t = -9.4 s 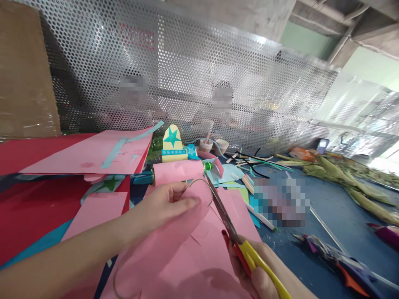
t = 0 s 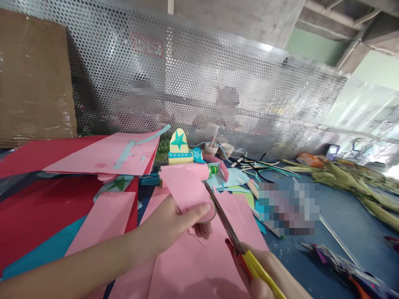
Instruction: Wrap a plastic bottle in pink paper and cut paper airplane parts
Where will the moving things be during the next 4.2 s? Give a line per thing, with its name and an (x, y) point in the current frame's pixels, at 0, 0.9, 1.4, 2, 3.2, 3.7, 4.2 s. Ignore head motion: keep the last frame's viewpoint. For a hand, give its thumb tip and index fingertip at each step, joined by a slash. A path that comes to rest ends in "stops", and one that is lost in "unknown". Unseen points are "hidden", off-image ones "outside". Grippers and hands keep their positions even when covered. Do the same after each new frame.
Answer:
rounded pink paper strip: (189, 191) (228, 250) (220, 246) (226, 223) (232, 235) (225, 223) (220, 212)
left hand: (216, 205)/(209, 228) (236, 280)/(229, 272) (220, 216)/(215, 223) (223, 268)/(236, 238) (234, 267)/(236, 259) (240, 256)/(236, 260) (235, 244)/(233, 248)

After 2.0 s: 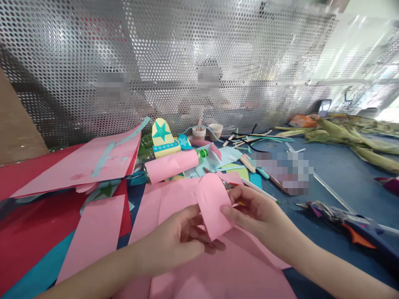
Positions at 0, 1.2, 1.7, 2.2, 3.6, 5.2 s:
rounded pink paper strip: (214, 208) (221, 219) (213, 208) (207, 199) (201, 202) (194, 235)
left hand: (215, 252)/(226, 220) (225, 250)/(228, 241) (228, 238)/(229, 240) (223, 228)/(225, 231) (208, 215)/(208, 222) (202, 227)/(207, 221)
right hand: (220, 207)/(229, 210) (222, 204)/(236, 214) (214, 238)/(221, 224) (211, 229)/(228, 231) (225, 199)/(221, 203) (223, 202)/(220, 199)

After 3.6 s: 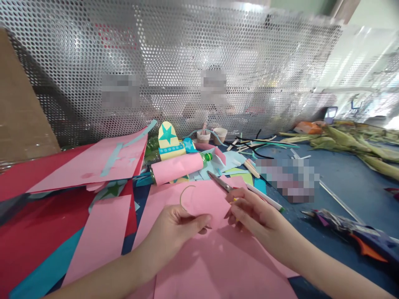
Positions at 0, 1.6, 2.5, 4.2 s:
scissors with yellow and red handles: (231, 190) (231, 190) (237, 184) (231, 235)
rounded pink paper strip: (206, 204) (199, 236) (177, 197) (176, 206)
left hand: (214, 217)/(213, 225) (207, 229)/(212, 223) (188, 185)/(186, 188) (189, 204)/(195, 168)
right hand: (231, 202)/(227, 206) (229, 205)/(224, 202) (238, 191)/(239, 195) (232, 276)/(222, 255)

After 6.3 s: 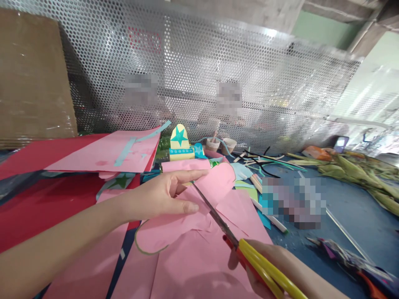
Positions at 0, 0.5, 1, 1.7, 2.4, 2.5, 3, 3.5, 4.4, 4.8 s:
rounded pink paper strip: (185, 211) (185, 211) (185, 211) (184, 212) (183, 215) (183, 215) (181, 217) (177, 225) (171, 235) (166, 234)
left hand: (200, 211)/(213, 175) (199, 211)/(212, 175) (199, 212)/(212, 176) (197, 213)/(211, 178) (198, 217)/(213, 182) (198, 217)/(212, 182) (199, 216)/(211, 179) (201, 218)/(211, 178) (199, 227)/(212, 188) (196, 230)/(211, 188)
right hand: (237, 292)/(230, 273) (237, 291)/(229, 272) (245, 291)/(229, 277) unknown

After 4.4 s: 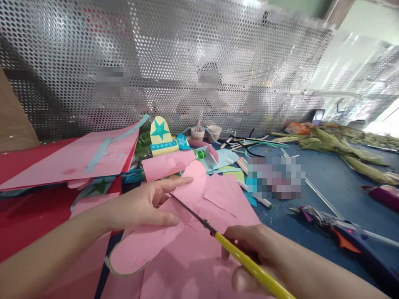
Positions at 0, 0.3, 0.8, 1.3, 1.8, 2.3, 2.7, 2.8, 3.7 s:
scissors with yellow and red handles: (222, 240) (220, 238) (221, 239) (244, 208) (232, 194) stops
rounded pink paper strip: (151, 238) (147, 237) (147, 239) (154, 224) (166, 273) (182, 277) (184, 255) (183, 272) (115, 235)
pink paper piece with one rounded end: hidden hidden hidden (182, 175) (208, 213) (218, 234) (210, 264) (207, 267) hidden
left hand: (181, 223)/(194, 180) (178, 226)/(193, 181) (180, 230)/(193, 180) (178, 208)/(184, 173) (197, 245)/(211, 211) (200, 221)/(206, 207) (195, 219)/(206, 211) (200, 219)/(210, 217) (136, 203)/(156, 203)
right hand: (214, 281)/(225, 269) (212, 279)/(230, 271) (220, 275)/(226, 269) (242, 213)/(242, 209) (219, 201)/(217, 194) (217, 212)/(216, 206) (201, 244)/(210, 231) (203, 245)/(210, 233) (196, 236)/(190, 208)

